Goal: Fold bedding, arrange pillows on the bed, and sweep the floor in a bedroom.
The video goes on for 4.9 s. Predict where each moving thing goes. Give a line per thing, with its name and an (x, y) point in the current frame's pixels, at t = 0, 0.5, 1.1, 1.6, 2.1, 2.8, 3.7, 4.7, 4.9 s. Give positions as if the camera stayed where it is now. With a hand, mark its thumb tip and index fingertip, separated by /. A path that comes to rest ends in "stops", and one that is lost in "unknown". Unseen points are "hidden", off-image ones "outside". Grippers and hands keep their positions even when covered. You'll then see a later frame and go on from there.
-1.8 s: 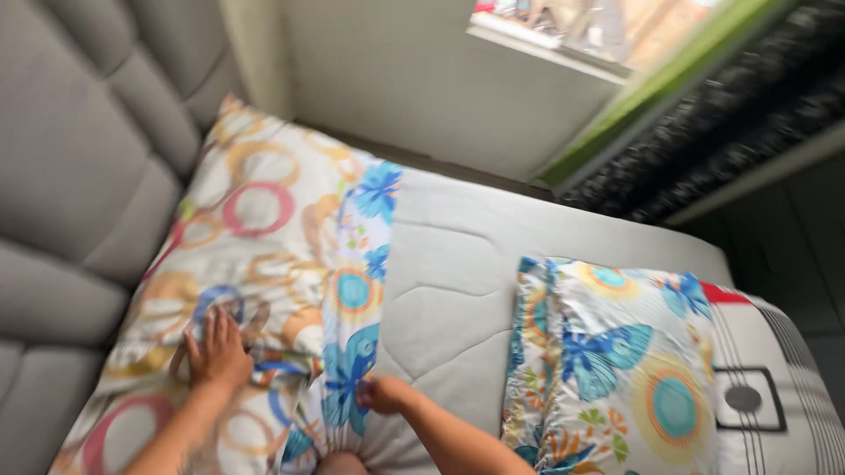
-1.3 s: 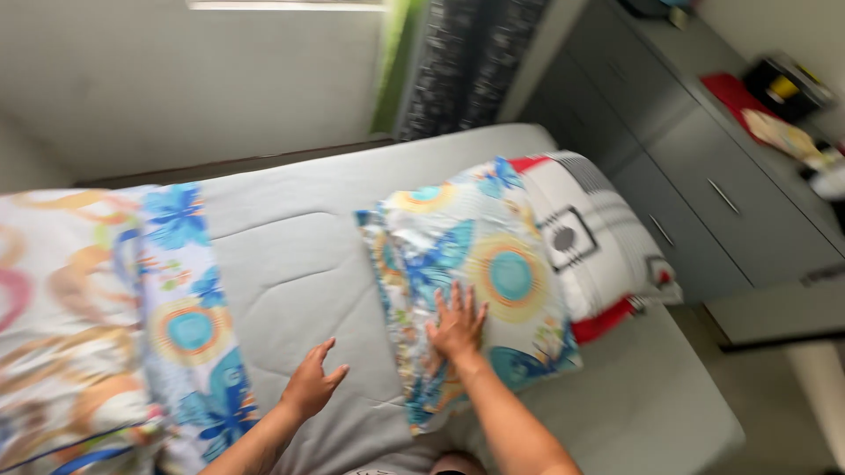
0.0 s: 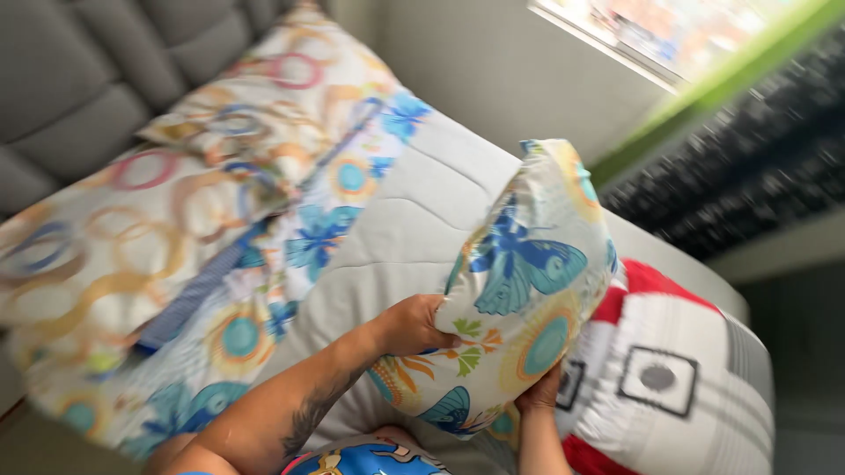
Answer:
butterfly print pillow: (508, 297) (317, 250) (223, 308) (210, 296) (207, 303) stops
butterfly print pillow: (499, 332) (499, 332) (499, 332) (499, 332) (499, 332) (502, 313) (417, 231) (345, 156) (339, 152)
left hand: (458, 344)/(471, 327) (178, 337)/(192, 306) (100, 325)/(91, 328) (70, 329)/(57, 343) (194, 341)/(174, 298) (354, 340)/(354, 310) (369, 264)/(359, 264) (285, 186)/(293, 181) (252, 194)/(261, 191)
right hand: (560, 348)/(529, 329) (372, 297)/(351, 285) (260, 379)/(272, 382) (292, 384)/(301, 388) (394, 379)/(396, 382) (513, 376)/(526, 377) (429, 308)/(407, 314) (307, 242)/(347, 220) (310, 221)/(325, 210)

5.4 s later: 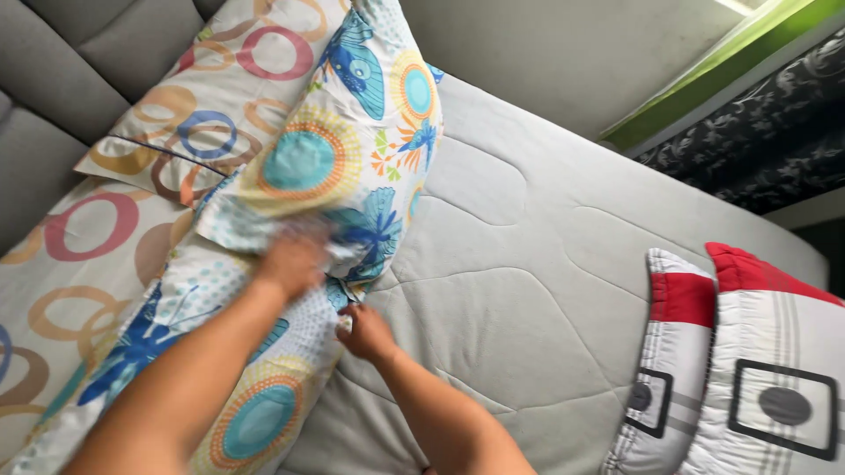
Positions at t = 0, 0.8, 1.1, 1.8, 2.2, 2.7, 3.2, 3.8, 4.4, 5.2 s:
red, white and gray striped pillow: (776, 369) (776, 369) (776, 369) (776, 369) (776, 369) (776, 369) (776, 369) (756, 382) (778, 388) outside
left hand: (312, 261)/(323, 234) (376, 387)/(365, 347) outside/(347, 435) outside outside outside outside outside outside outside
right hand: (338, 328)/(343, 312) (396, 384)/(400, 373) (394, 423)/(395, 410) outside outside outside outside outside outside outside

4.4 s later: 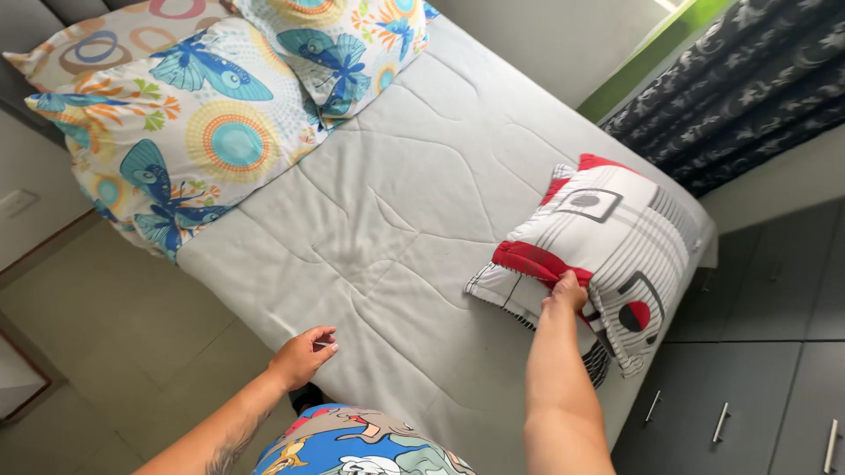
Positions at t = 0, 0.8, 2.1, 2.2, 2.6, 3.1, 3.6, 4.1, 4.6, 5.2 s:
red, white and gray striped pillow: (607, 251) (403, 293) (232, 133) (229, 138) (255, 148) (255, 144) (263, 145) stops
red, white and gray striped pillow: (518, 290) (518, 290) (518, 290) (518, 290) (518, 290) (518, 290) (518, 290) (518, 290) (572, 266) (467, 261)
left hand: (335, 348)/(334, 331) (236, 280)/(273, 278) (173, 114)/(136, 77) (203, 122)/(169, 88) (216, 150)/(200, 141) (218, 138)/(211, 129) (251, 140)/(240, 95) (292, 236)/(289, 201) (344, 314)/(346, 297) (418, 284)/(421, 283)
right hand: (562, 275)/(563, 276) (570, 299)/(558, 288) (288, 243)/(305, 243) (286, 254)/(301, 254) (279, 259)/(294, 263) (308, 277)/(319, 279) (331, 299)/(336, 303) (412, 323)/(412, 326) (511, 301)/(504, 301) (404, 302)/(393, 305)

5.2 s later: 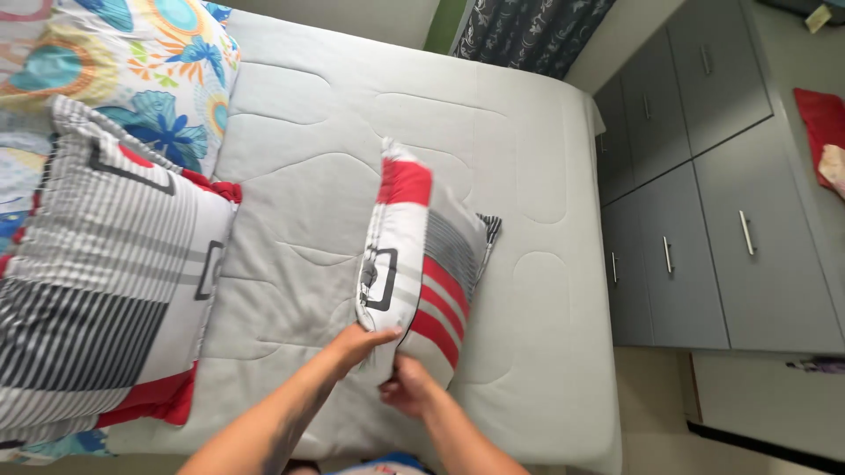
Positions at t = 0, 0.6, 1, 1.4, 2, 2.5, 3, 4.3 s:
red, white and gray striped pillow: (112, 277) (112, 277) (112, 277) (112, 277) (112, 277) (112, 277) (112, 277) (151, 251)
red, white and gray striped pillow: (422, 270) (382, 263) (309, 196) (218, 145) (188, 51) (196, 50) (205, 51) (203, 66)
left hand: (395, 331)/(394, 322) (329, 342)/(336, 331) (239, 318)/(242, 309) (86, 281)/(96, 270) (68, 105)/(70, 107) (123, 109)/(116, 109) (150, 88)/(152, 79) (123, 182)/(140, 178)
right hand: (389, 350)/(381, 362) (401, 355)/(378, 358) (325, 319)/(310, 316) (224, 279)/(214, 270) (222, 163)/(219, 174) (126, 106)/(173, 52) (168, 107)/(144, 73) (131, 97)/(161, 57)

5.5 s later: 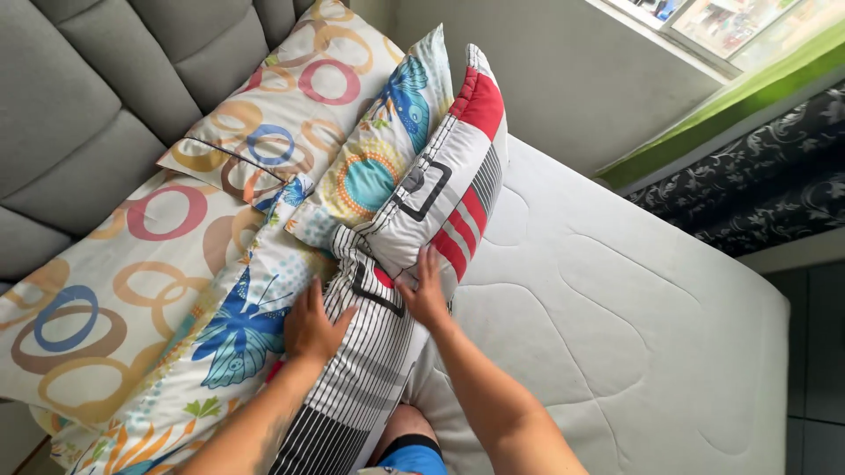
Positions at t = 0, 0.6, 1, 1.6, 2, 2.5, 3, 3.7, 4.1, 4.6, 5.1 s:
left hand: (357, 311)/(315, 283) outside/(285, 462) outside outside outside outside outside outside outside outside outside
right hand: (396, 282)/(423, 247) (343, 391)/(376, 359) outside outside outside outside outside outside outside outside outside

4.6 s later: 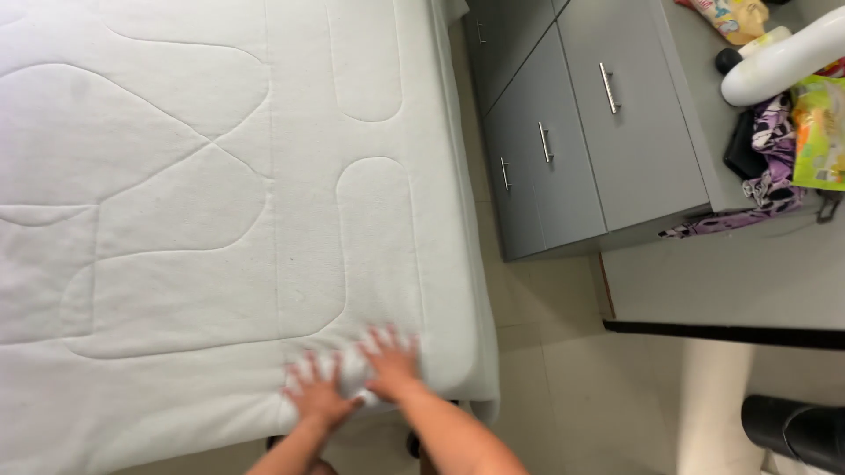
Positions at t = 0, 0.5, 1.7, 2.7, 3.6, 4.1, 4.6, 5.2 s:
left hand: (350, 378)/(319, 338) (468, 474)/(456, 444) outside outside/(840, 450) outside outside outside outside
right hand: (362, 387)/(354, 341) (541, 437)/(544, 422) outside outside/(788, 438) outside outside outside outside

